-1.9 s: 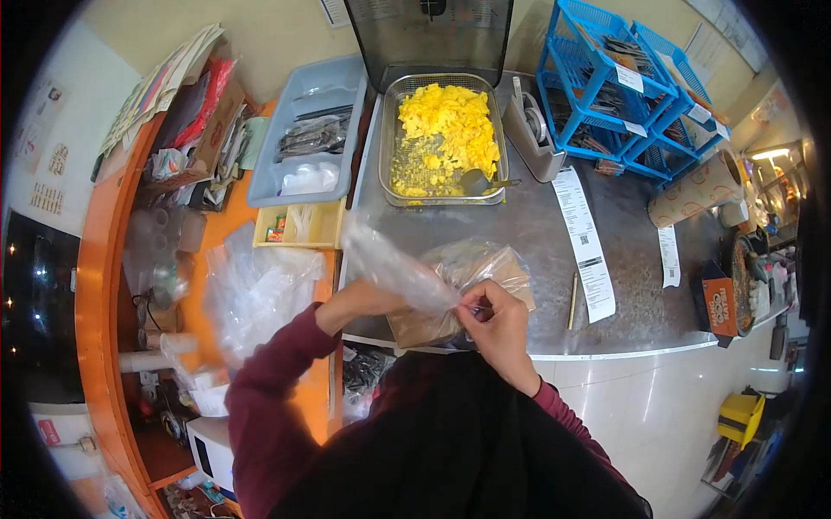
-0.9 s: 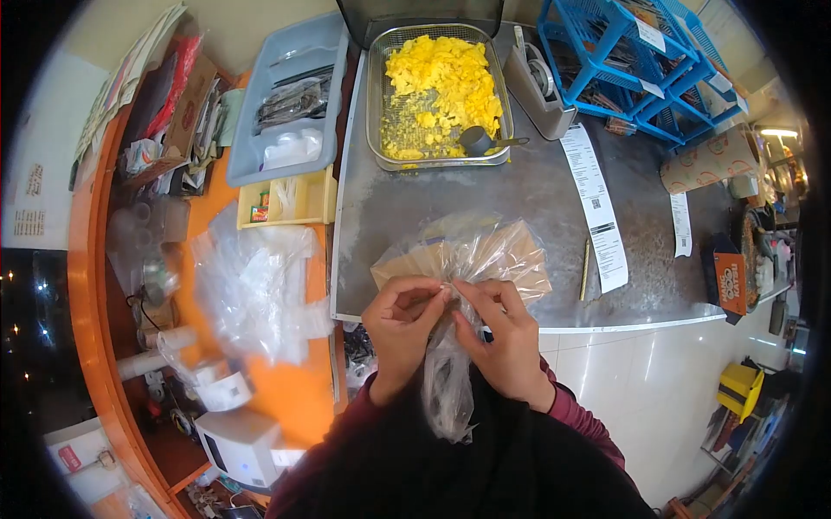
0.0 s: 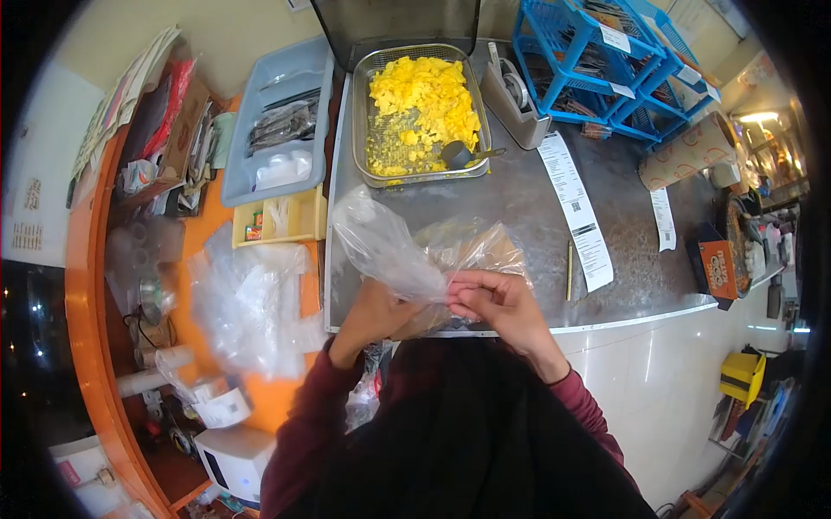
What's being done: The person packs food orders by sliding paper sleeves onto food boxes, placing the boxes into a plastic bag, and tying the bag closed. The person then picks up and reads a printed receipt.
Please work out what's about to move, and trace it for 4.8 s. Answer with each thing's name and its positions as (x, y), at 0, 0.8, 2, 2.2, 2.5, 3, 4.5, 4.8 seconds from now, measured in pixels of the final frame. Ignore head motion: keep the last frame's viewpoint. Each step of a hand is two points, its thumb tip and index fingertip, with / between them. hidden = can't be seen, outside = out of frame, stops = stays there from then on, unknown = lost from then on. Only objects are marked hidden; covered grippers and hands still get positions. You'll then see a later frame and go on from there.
left hand: (430, 299)/(426, 271) (439, 322)/(448, 301) (427, 301)/(422, 289) (430, 303)/(422, 287) (429, 302)/(422, 287) (435, 303)/(433, 293) (429, 298)/(431, 284) (432, 278)/(438, 269)
right hand: (463, 293)/(450, 275) (462, 282)/(464, 289) (455, 325)/(449, 285) (455, 325)/(451, 287) (454, 325)/(453, 287) (453, 318)/(448, 287) (460, 315)/(459, 283) (457, 315)/(457, 277)

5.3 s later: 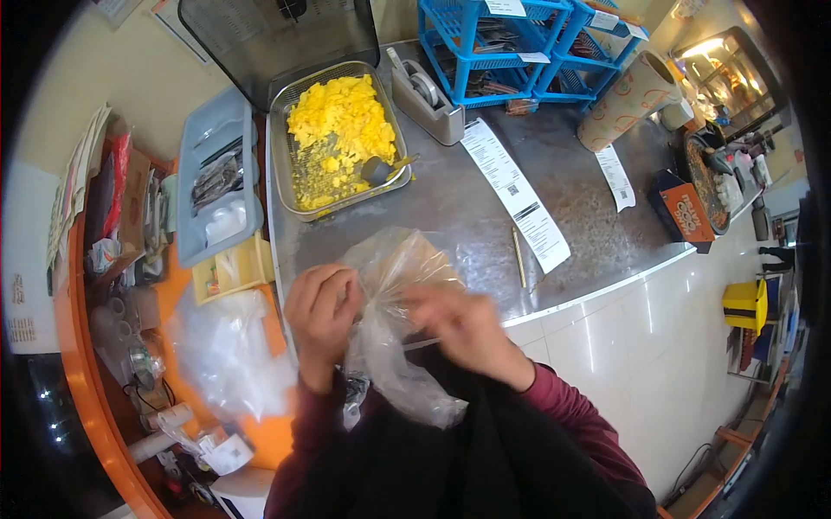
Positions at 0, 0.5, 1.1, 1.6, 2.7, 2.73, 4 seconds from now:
clear plastic bag of food boxes: (396, 292) (366, 305) stops
long printed receipt: (513, 192) (513, 192) (513, 192) (513, 192) (512, 227) (514, 229) (540, 227)
slim gold pen: (519, 257) (518, 257) (493, 146) (519, 138) (554, 167) stops
left hand: (350, 283)/(347, 274) (596, 352)/(602, 322) (541, 243)/(533, 215) (536, 249)/(529, 219) (559, 218)/(551, 216) (560, 218)/(551, 216) (529, 208)/(541, 183)
right hand: (424, 313)/(418, 289) (516, 247)/(519, 232) (501, 150)/(498, 148) (531, 144)/(524, 135) (567, 214)/(565, 217) (567, 213)/(564, 218) (571, 249)/(570, 237)

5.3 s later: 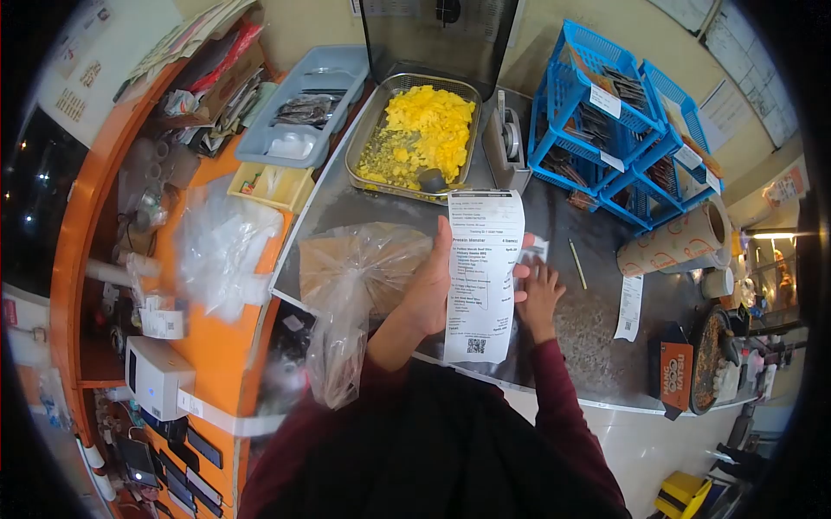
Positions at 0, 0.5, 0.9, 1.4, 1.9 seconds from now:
long printed receipt: (482, 275) (455, 264) (446, 260) (442, 264) (435, 269)
short white receipt stub: (534, 249) (512, 217) stops
left hand: (431, 214)/(508, 216) (403, 206)/(478, 204) (406, 205)/(465, 201) (399, 209)/(463, 204) (437, 280)/(449, 233)
right hand: (524, 281)/(530, 258) (519, 211)/(534, 184) (519, 157)/(525, 153) (527, 182)/(528, 185) (519, 194)/(518, 193)

